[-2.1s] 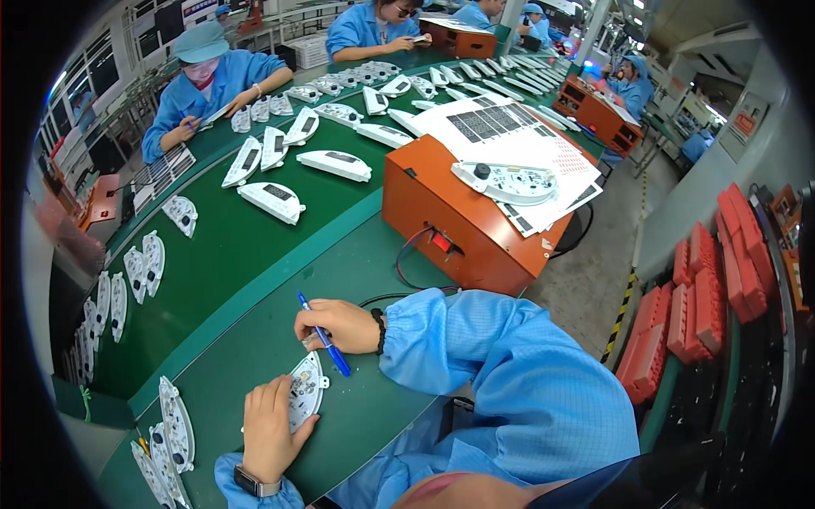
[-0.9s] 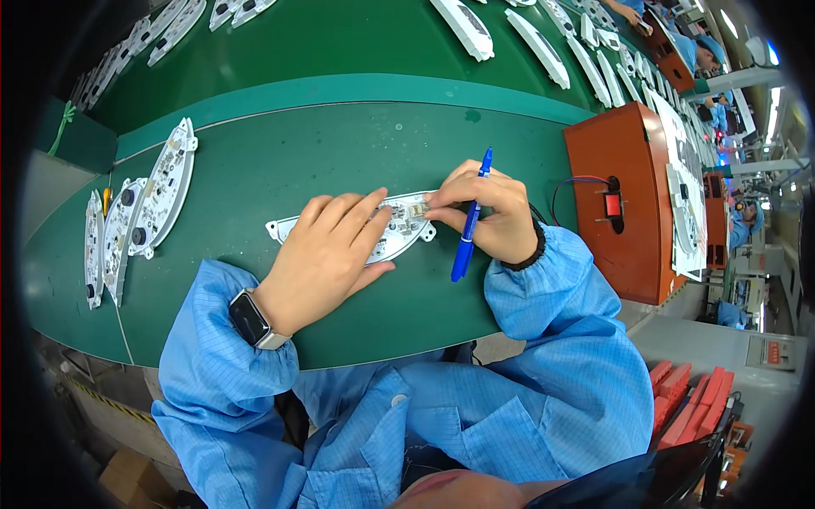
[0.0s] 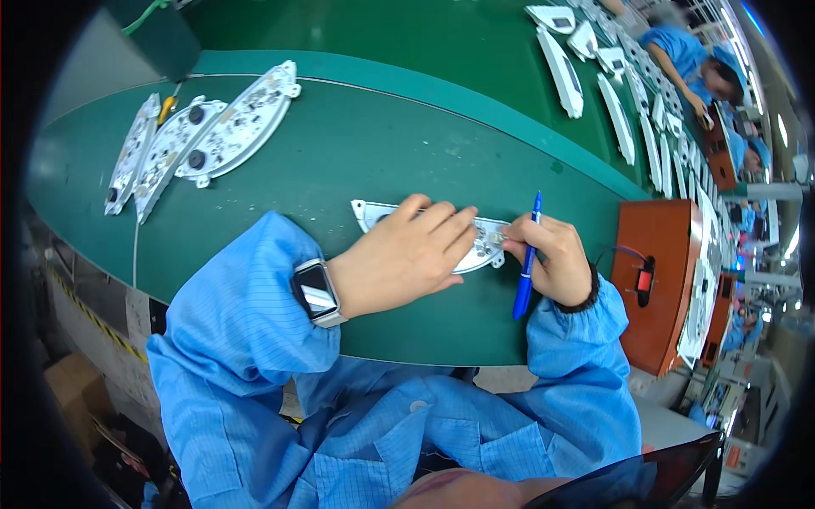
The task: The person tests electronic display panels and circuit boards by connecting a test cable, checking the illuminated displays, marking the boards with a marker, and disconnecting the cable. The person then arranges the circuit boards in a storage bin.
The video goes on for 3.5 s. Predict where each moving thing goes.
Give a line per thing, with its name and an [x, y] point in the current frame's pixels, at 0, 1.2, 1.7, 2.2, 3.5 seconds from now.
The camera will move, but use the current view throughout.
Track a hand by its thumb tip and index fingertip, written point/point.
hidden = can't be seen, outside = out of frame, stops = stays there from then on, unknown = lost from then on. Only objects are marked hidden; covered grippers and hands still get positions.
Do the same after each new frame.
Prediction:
white display panel with circuit board: [430, 235] [440, 238] [446, 245] stops
left hand: [450, 278]/[470, 231] [431, 196]/[439, 213] [435, 199]/[441, 217] stops
right hand: [510, 247]/[512, 237] [484, 285]/[512, 216] [487, 282]/[509, 227] stops

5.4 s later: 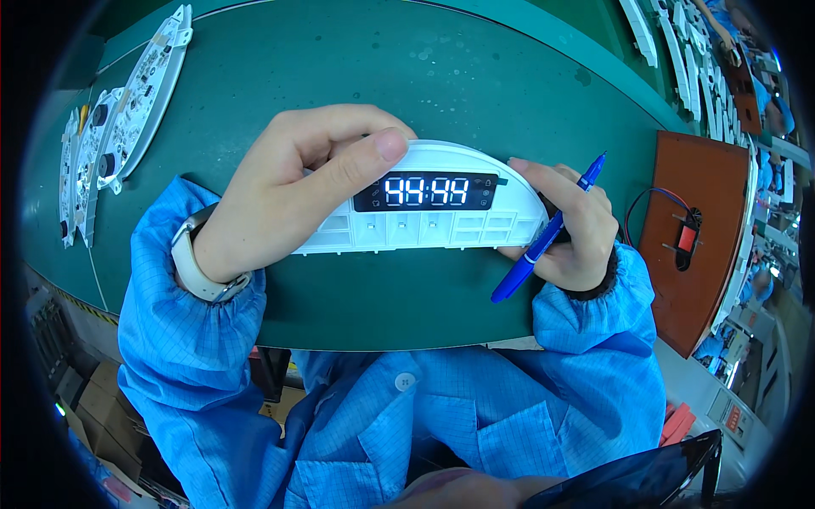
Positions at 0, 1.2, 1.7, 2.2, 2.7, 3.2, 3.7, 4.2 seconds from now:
white display panel with circuit board: [420, 200] [419, 201] [419, 193] [416, 183] [413, 182] [421, 186] stops
blue marker pen: [549, 229] [549, 228] [543, 225] [563, 221] [564, 221] [575, 228] [571, 228] [568, 228]
right hand: [495, 239]/[518, 163] [493, 238]/[516, 165] [481, 246]/[511, 159] [515, 210]/[527, 139] [518, 201]/[528, 141] [547, 199]/[539, 145] [541, 195]/[535, 151] [536, 190]/[535, 151]

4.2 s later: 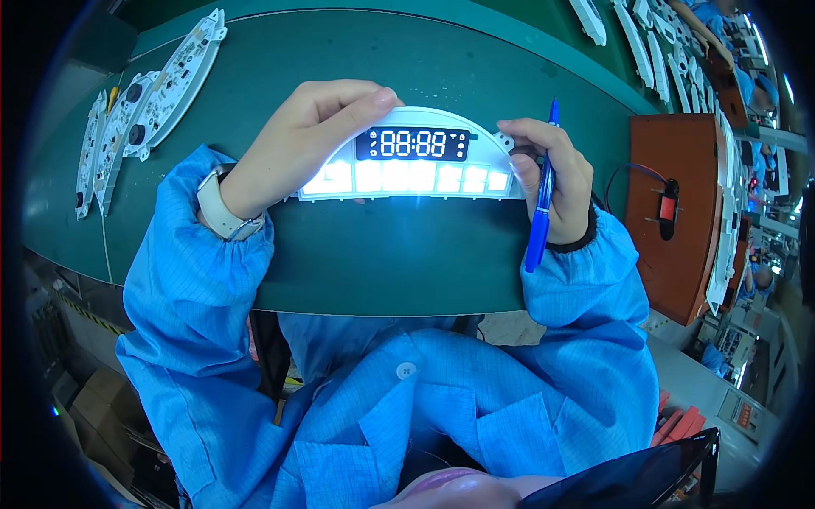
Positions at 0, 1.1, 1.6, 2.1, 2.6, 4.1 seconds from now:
white display panel with circuit board: [410, 155] [412, 155] [389, 164] [409, 151] [406, 149] [404, 163]
blue marker pen: [542, 187] [542, 171] [512, 186] [428, 294] [416, 300] [574, 160]
black test cable with white connector: hidden [487, 129] [468, 153] [507, 118] stops
left hand: [389, 100]/[406, 120] [393, 187]/[413, 127] [422, 219]/[455, 150] [442, 193]/[467, 146] [448, 191]/[460, 154] [425, 216]/[453, 158]
right hand: [510, 156]/[506, 125] [479, 181]/[512, 120] [470, 176]/[485, 149] [394, 283]/[364, 266] [379, 300]/[360, 273] [554, 124]/[566, 103]

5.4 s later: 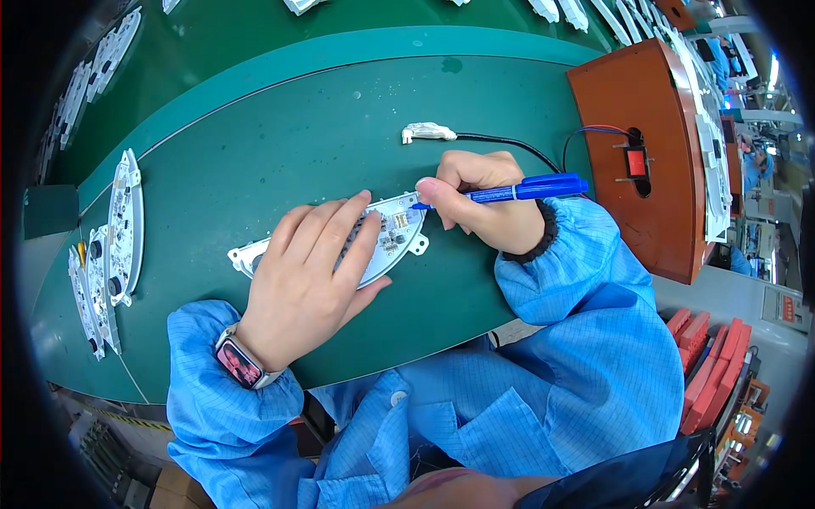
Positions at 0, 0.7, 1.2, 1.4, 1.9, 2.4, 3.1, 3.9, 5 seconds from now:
white display panel with circuit board: [337, 244] [309, 265] [250, 186] [230, 174] [203, 157] [191, 61] outside outside outside
blue marker pen: [507, 192] [504, 165] [500, 133] [496, 132] [496, 134] [488, 153] [476, 176] [519, 116] [452, 141]
white display panel with circuit board: outside outside outside outside outside outside outside [374, 34] [369, 124]
left hand: [369, 283]/[371, 220] [342, 291]/[326, 208] [302, 203]/[245, 165] [279, 191]/[227, 147] [253, 164]/[207, 135] [218, 77]/[181, 67] [245, 1]/outside [354, 28]/[338, 31] outside
right hand: [418, 193]/[449, 209] [439, 144]/[447, 170] [448, 114]/[454, 137] [448, 112]/[453, 136] [443, 116]/[451, 138] [424, 140]/[430, 160] [400, 172]/[411, 176] [486, 100]/[518, 62] [420, 147]/[437, 103]

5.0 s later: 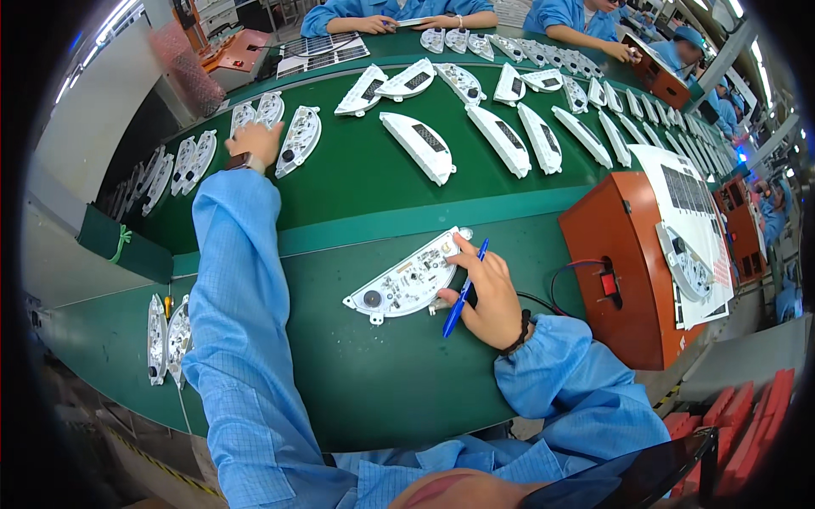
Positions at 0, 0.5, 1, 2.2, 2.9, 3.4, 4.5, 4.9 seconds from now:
blue marker pen: [465, 289] [453, 292] [462, 271] hidden hidden hidden hidden hidden
white display panel with circuit board: [407, 279] [407, 285] [400, 285] [388, 274] [402, 256] [408, 257] [207, 483] [279, 485]
white display panel with circuit board: [362, 90] [365, 88] [318, 114] [264, 472] [281, 457] [285, 458] [270, 467] [270, 467]
left hand: [284, 125]/[265, 129] [357, 119]/[347, 97] [286, 77]/[278, 99] [276, 488]/[280, 480] [294, 458]/[294, 453] [300, 459]/[301, 453] [273, 499]/[224, 473] [278, 484]/[277, 478]
right hand: [443, 293]/[453, 263] [436, 298]/[444, 266] [456, 265]/[460, 241] [421, 262]/[400, 234] [439, 255]/[423, 222] [443, 254]/[426, 224] [226, 502]/[212, 470] [249, 446]/[207, 434]

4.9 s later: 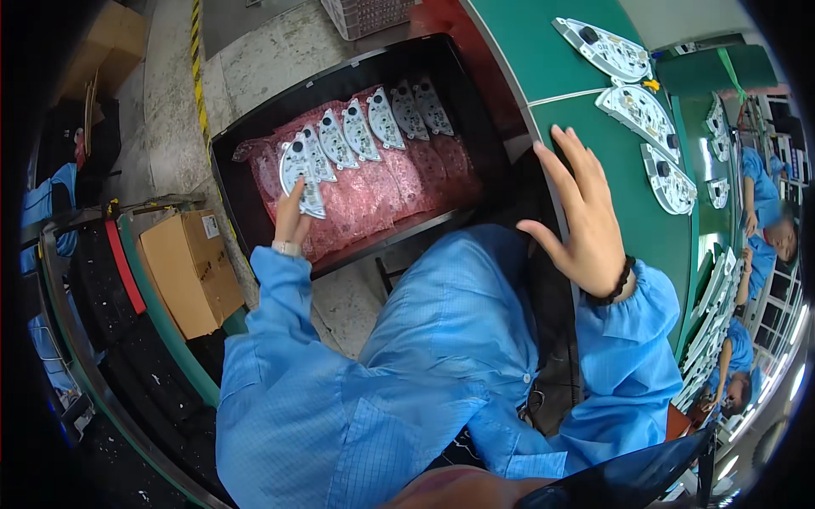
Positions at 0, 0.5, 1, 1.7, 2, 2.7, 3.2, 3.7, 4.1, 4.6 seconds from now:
white display panel with circuit board: [299, 178] [287, 169] [279, 171] [282, 161] [290, 167] stops
white display panel with circuit board: [708, 279] [708, 279] [708, 279] [708, 279] [708, 279] [693, 317] [433, 234] [310, 198] [274, 211] [268, 182]
left hand: [302, 179]/[307, 173] [291, 172]/[287, 167] [313, 169]/[302, 164] [324, 160]/[310, 157] [337, 145]/[326, 141] [570, 310]/[579, 257] [400, 228]/[406, 193] [292, 193]/[300, 185] [266, 210]/[267, 204] [264, 180]/[259, 178]
right hand: [529, 218]/[544, 144] [550, 202]/[530, 147] [531, 206]/[513, 154] [508, 208]/[519, 167] [693, 257]/[705, 247] [689, 349]/[693, 322] [702, 254]/[705, 248] [718, 234]/[725, 228] [730, 243]/[745, 245] [741, 355]/[754, 358]

